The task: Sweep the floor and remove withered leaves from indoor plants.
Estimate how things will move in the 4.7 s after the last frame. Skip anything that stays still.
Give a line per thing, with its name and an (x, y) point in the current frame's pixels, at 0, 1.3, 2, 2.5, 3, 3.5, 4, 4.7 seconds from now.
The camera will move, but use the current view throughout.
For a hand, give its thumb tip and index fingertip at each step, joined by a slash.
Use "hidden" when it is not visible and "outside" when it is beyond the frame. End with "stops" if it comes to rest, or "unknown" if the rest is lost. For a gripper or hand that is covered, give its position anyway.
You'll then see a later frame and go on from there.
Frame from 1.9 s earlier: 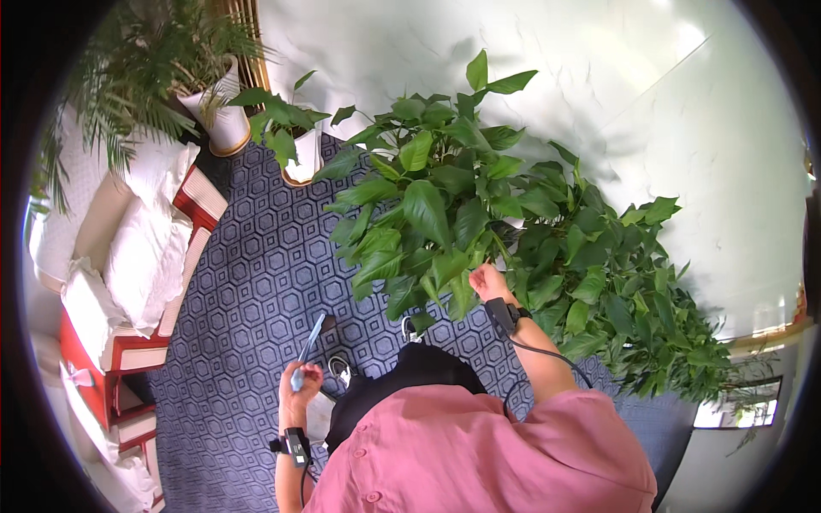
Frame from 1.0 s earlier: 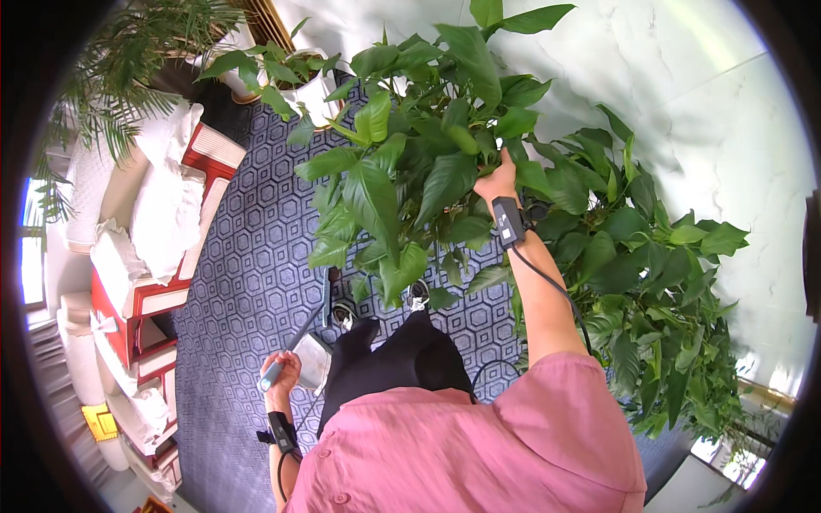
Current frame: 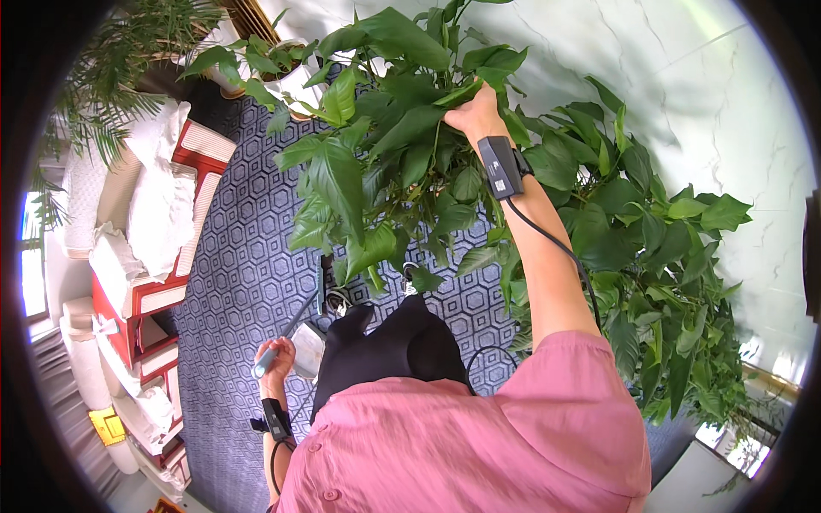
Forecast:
right hand: (475, 76)/(450, 72) (429, 184)/(432, 182) (460, 199)/(458, 196) (441, 210)/(438, 208) (447, 196)/(441, 192) (439, 197)/(433, 192) (444, 198)/(442, 196) (432, 194)/(425, 191)

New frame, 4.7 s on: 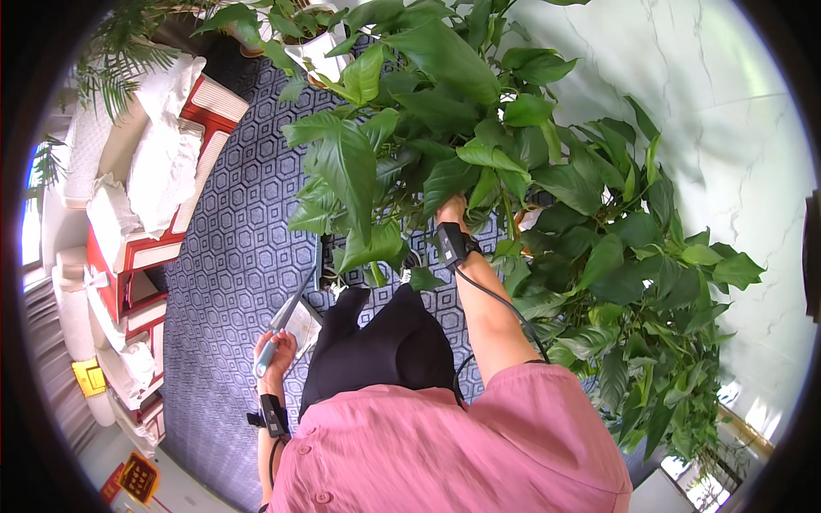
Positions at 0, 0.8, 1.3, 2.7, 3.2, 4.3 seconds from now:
broom with light blue handle: (296, 299) (297, 295) (298, 294) (252, 342) (229, 369) (253, 350)
withered brown leaf stem: hidden hidden (411, 228) (266, 353) (257, 361) hidden
left hand: (270, 332)/(272, 336) (272, 325)/(273, 330) (277, 315)/(278, 319) (256, 346)/(266, 346) (245, 355)/(255, 352) (263, 365)/(259, 354)
right hand: (452, 187)/(445, 183) (461, 189)/(454, 189) (431, 209)/(428, 215) (265, 365)/(264, 352) (251, 394)/(244, 387) (287, 374)/(285, 371)

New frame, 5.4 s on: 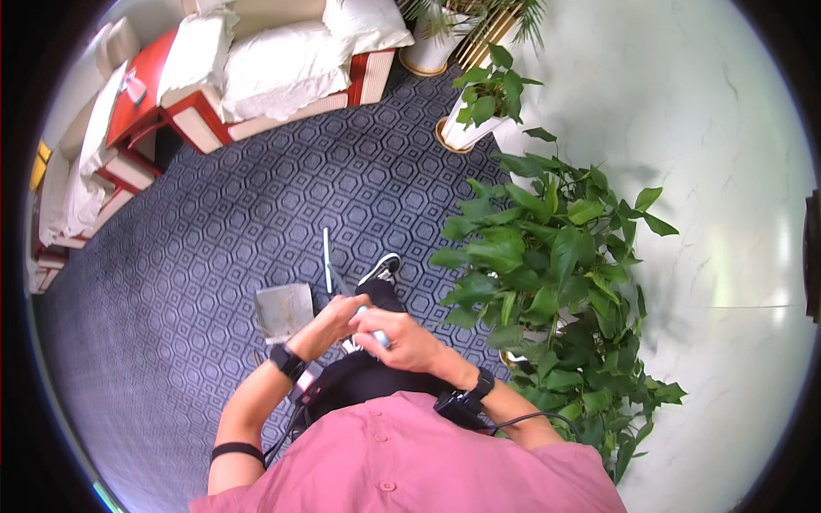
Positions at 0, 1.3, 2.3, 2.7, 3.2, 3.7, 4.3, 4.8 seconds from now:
broom with light blue handle: (348, 298) (446, 89) (455, 73) (461, 72) (450, 72) (461, 77) stops
left hand: (362, 332)/(373, 316) (431, 85)/(433, 87) (441, 57)/(444, 65) (446, 55)/(447, 65) (440, 60)/(442, 70) (443, 63)/(445, 71) (440, 67)/(443, 75) (437, 67)/(439, 75)
right hand: (361, 341)/(362, 334) (504, 108)/(497, 112) (486, 94)/(481, 92) (501, 94)/(494, 96) (491, 94)/(492, 101) (492, 114)/(492, 117) (498, 97)/(496, 98) (498, 105)/(495, 104)

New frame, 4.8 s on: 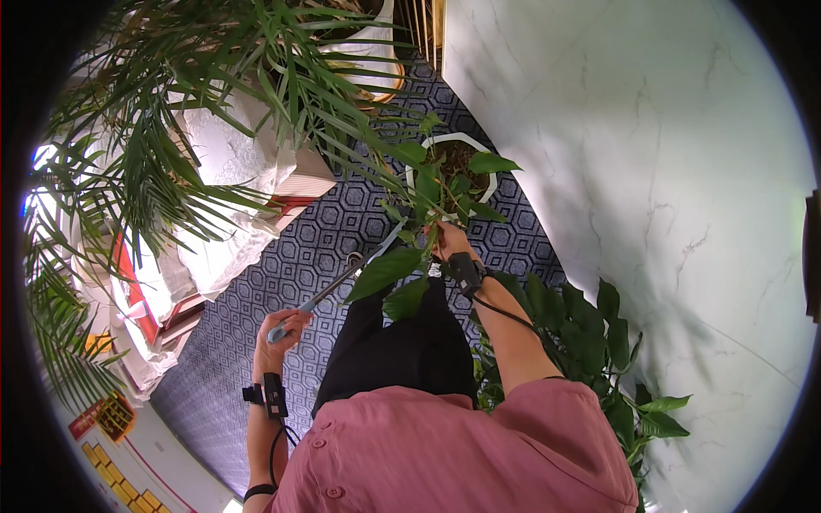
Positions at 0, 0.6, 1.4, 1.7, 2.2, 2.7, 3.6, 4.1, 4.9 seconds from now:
right hand: (439, 221)/(431, 224) (428, 222)/(420, 221) (435, 215)/(424, 214) (449, 202)/(435, 196) (488, 194)/(483, 189) (486, 201)/(480, 199) (463, 197)/(452, 194) (456, 197)/(447, 187) (486, 189)/(475, 187)

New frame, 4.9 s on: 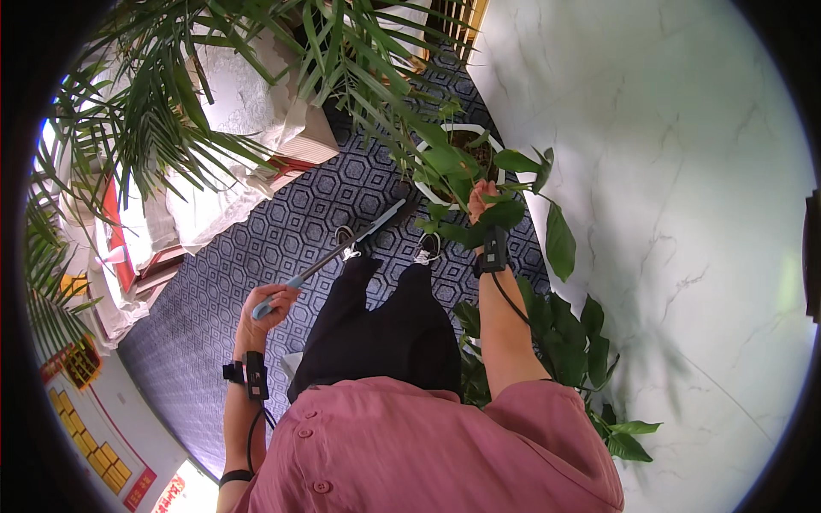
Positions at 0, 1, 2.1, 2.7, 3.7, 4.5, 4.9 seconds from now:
broom with light blue handle: (326, 260) (329, 253) (343, 248) (340, 241) (314, 275) (324, 378) (381, 342)
left hand: (281, 287)/(293, 289) (284, 278)/(294, 279) (280, 259)/(296, 264) (280, 236)/(295, 245) (298, 248)/(306, 255) (306, 368)/(311, 365) (363, 351)/(368, 351)
right hand: (497, 187)/(487, 183) (492, 205)/(488, 210) (465, 202)/(457, 202) (437, 226)/(431, 226) (316, 408)/(322, 407) (308, 434)/(299, 434) (346, 441)/(341, 443)

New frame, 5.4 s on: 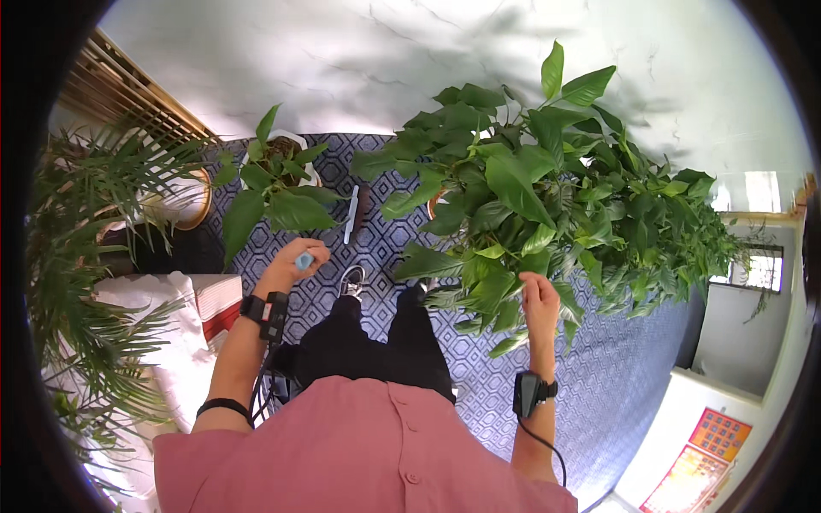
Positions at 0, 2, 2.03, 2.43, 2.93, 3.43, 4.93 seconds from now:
broom with light blue handle: (330, 240) (356, 238) (357, 236) (362, 235) (366, 234) (371, 232) (379, 219)
left hand: (319, 243)/(313, 247) (362, 256)/(355, 262) (358, 258)/(352, 264) (350, 252)/(353, 258) (352, 249)/(357, 253) (354, 245)/(359, 249) (365, 224)/(372, 228)
right hand: (530, 281)/(522, 279) (528, 229)/(527, 219) (521, 232)/(521, 222) (519, 224)/(519, 207) (578, 210)/(576, 203) (527, 210)/(521, 206) (522, 201)/(520, 197)

